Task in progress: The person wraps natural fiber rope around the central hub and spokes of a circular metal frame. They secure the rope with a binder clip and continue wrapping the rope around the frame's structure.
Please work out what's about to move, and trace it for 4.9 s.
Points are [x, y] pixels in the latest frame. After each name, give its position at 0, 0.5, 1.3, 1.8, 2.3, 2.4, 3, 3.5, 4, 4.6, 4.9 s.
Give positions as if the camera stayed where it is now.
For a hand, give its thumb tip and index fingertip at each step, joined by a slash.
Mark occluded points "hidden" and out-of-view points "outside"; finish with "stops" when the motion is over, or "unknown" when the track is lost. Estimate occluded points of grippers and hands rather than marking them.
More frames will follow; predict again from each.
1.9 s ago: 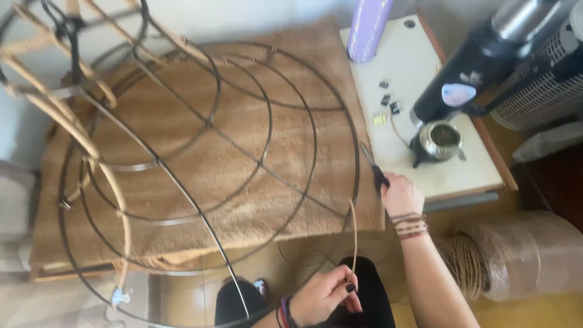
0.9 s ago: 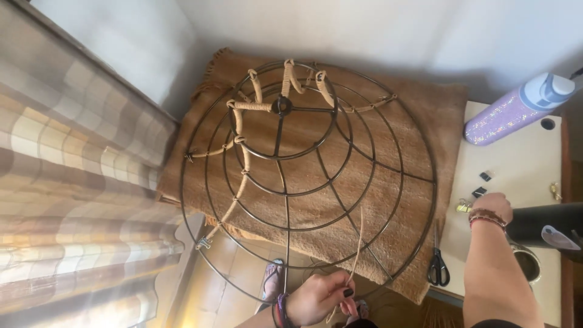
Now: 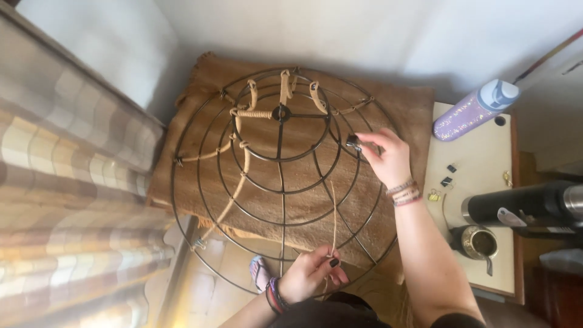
black binder clip: [353, 141] [334, 132] [345, 129] stops
length of natural fiber rope: [334, 239] [335, 250] [347, 200] [329, 230] [346, 219] [348, 207] [242, 221] [136, 189] [196, 208] [192, 183] [153, 161]
left hand: [335, 260]/[337, 264] [343, 266]/[345, 271] [318, 249]/[330, 239] [267, 160]/[267, 161] [275, 162]/[273, 162] [274, 161]/[273, 162] [250, 169]/[262, 167] [144, 119]/[179, 113] [249, 142]/[260, 141] [230, 141]/[221, 143] [213, 143]/[203, 142]
right hand: [359, 143]/[359, 135] [342, 132]/[336, 129] [353, 207]/[337, 207] [340, 247]/[328, 239] [358, 240]/[353, 222] [360, 228]/[346, 219] [296, 217]/[285, 193] [305, 201]/[299, 188] [226, 267]/[218, 259] [160, 229]/[141, 220] [187, 236]/[177, 212]

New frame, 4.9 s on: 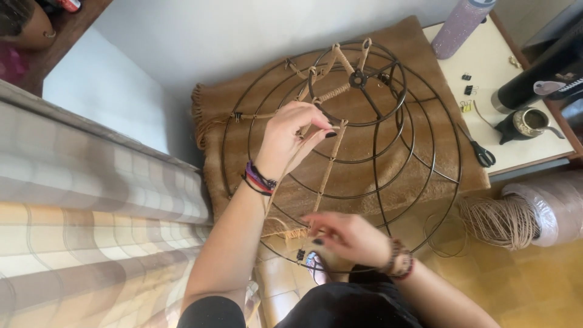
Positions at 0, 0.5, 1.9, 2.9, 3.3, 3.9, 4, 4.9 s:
length of natural fiber rope: [284, 175] [316, 145] [356, 117] [365, 126] [357, 128] [358, 97] [359, 98] [328, 131]
circular metal wire frame: [344, 138] [344, 138] [344, 125] stops
left hand: [332, 129]/[326, 132] [365, 88]/[359, 86] [368, 76]/[365, 85] [372, 76]/[368, 80] [369, 73]/[367, 81] [355, 82]/[365, 93] [348, 107]/[356, 113] [340, 102]/[327, 117]
right hand: [321, 237]/[303, 220] [409, 151]/[396, 140] [380, 120]/[372, 102] [379, 111]/[369, 97] [380, 115]/[370, 104] [375, 114]/[368, 101] stops

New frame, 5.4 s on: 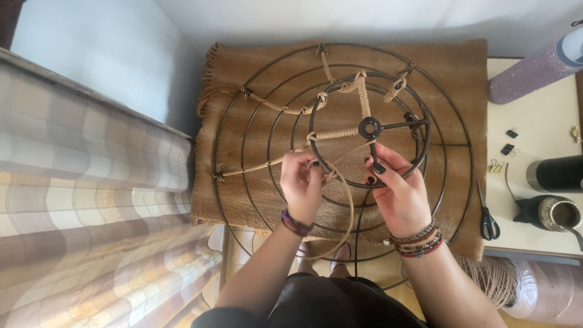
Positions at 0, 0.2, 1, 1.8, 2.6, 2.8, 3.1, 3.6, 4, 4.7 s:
length of natural fiber rope: [342, 178] [335, 170] [331, 159] [328, 165] [331, 186] [374, 148] [372, 146] [371, 151] [295, 149] [400, 195]
circular metal wire frame: [350, 149] [350, 149] [345, 152] [349, 143] [356, 132] [359, 130] [359, 133] [357, 135] [360, 139] [368, 140]
left hand: [314, 164]/[315, 160] [301, 168]/[291, 175] [256, 177]/[221, 161] [349, 150]/[357, 158] [374, 155]/[370, 168] [379, 160]/[386, 158] [395, 144]/[392, 150] [396, 149]/[398, 153] [294, 162]/[300, 171] [372, 190]/[377, 202]
right hand: [377, 169]/[374, 147] [377, 167]/[375, 146] [379, 166]/[377, 144] [378, 170]/[376, 150] [373, 172]/[368, 158] [372, 169]/[364, 156] [373, 172]/[364, 155] [374, 172]/[366, 152] [373, 171]/[369, 151] [374, 168]/[372, 153]

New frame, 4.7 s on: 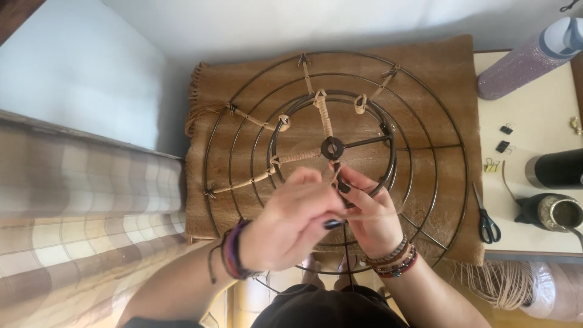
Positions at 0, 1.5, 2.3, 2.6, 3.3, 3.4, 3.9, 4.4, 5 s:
length of natural fiber rope: [364, 216] [398, 188] [358, 161] [366, 171] [323, 225] [245, 236] [372, 169] [233, 270] [215, 243]
circular metal wire frame: [335, 159] [323, 157] [326, 159] [329, 158] [332, 165] [332, 167] [335, 176] [335, 180] [341, 174]
left hand: [329, 216]/[336, 227] [320, 188]/[323, 182] [334, 175]/[331, 185] [328, 183]/[327, 179] [340, 216]/[324, 238] [345, 188]/[343, 207] [366, 173]/[365, 168] [343, 180]/[364, 191] [334, 152]/[409, 182]
right hand: [344, 186]/[340, 171] [340, 188]/[338, 161] [340, 184]/[332, 162] [338, 187]/[336, 160] [332, 182]/[329, 161] [332, 179]/[329, 157] [334, 180]/[334, 164] [333, 183]/[327, 158] [333, 187]/[334, 154]

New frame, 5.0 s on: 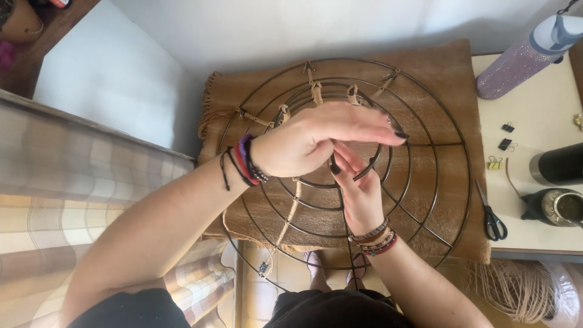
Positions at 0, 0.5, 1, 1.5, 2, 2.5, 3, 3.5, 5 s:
length of natural fiber rope: [225, 219] [356, 126] [360, 119] [376, 112] [372, 118] [368, 147] [366, 142] [350, 123] [367, 138]
circular metal wire frame: [340, 158] [340, 150] [340, 147] [339, 147] [337, 144] [336, 144] [336, 146] [335, 145] [327, 144]
left hand: [329, 130]/[389, 144] [339, 150]/[336, 147] [331, 154]/[338, 145] [344, 148]/[343, 147] [342, 148]/[338, 145] [345, 158]/[339, 158] [333, 147]/[330, 147] [333, 131]/[337, 150] [326, 137]/[380, 134]
right hand: [332, 167]/[334, 141] [335, 168]/[342, 145] [334, 173]/[351, 148] [337, 172]/[351, 152] [338, 177]/[350, 159] [336, 177]/[339, 165] [335, 180]/[340, 170] [332, 177]/[338, 167] [332, 177]/[336, 163]

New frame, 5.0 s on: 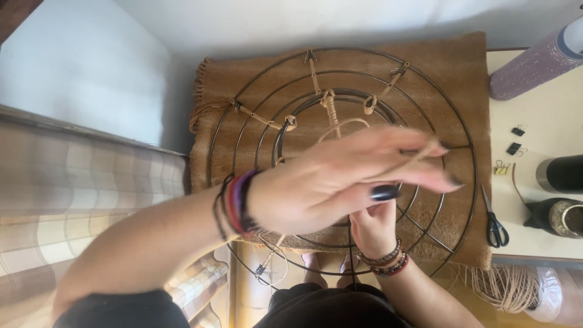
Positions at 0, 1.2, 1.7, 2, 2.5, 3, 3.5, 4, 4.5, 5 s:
length of natural fiber rope: [396, 167] [371, 143] [367, 142] [367, 139] [370, 140] [364, 138] [359, 175] [367, 148] [384, 135] [385, 140]
circular metal wire frame: [340, 158] [333, 161] [334, 159] [336, 158] [341, 158] [350, 158] [354, 156] [358, 151] stops
left hand: [365, 192]/[432, 187] [305, 193]/[325, 184] [314, 186]/[305, 193] [310, 190]/[309, 198] [313, 196]/[316, 200] [311, 199]/[315, 201] [335, 235]/[336, 197] [352, 169]/[353, 167] [363, 160]/[361, 163] [377, 173]/[364, 176]
right hand: [345, 197]/[349, 179] [350, 198]/[351, 181] [347, 197]/[348, 181] [345, 198]/[346, 183] [359, 198]/[347, 180] [344, 183]/[341, 168] [345, 173]/[344, 181] [360, 177]/[355, 177] [370, 175]/[359, 173] [368, 179]/[363, 169]

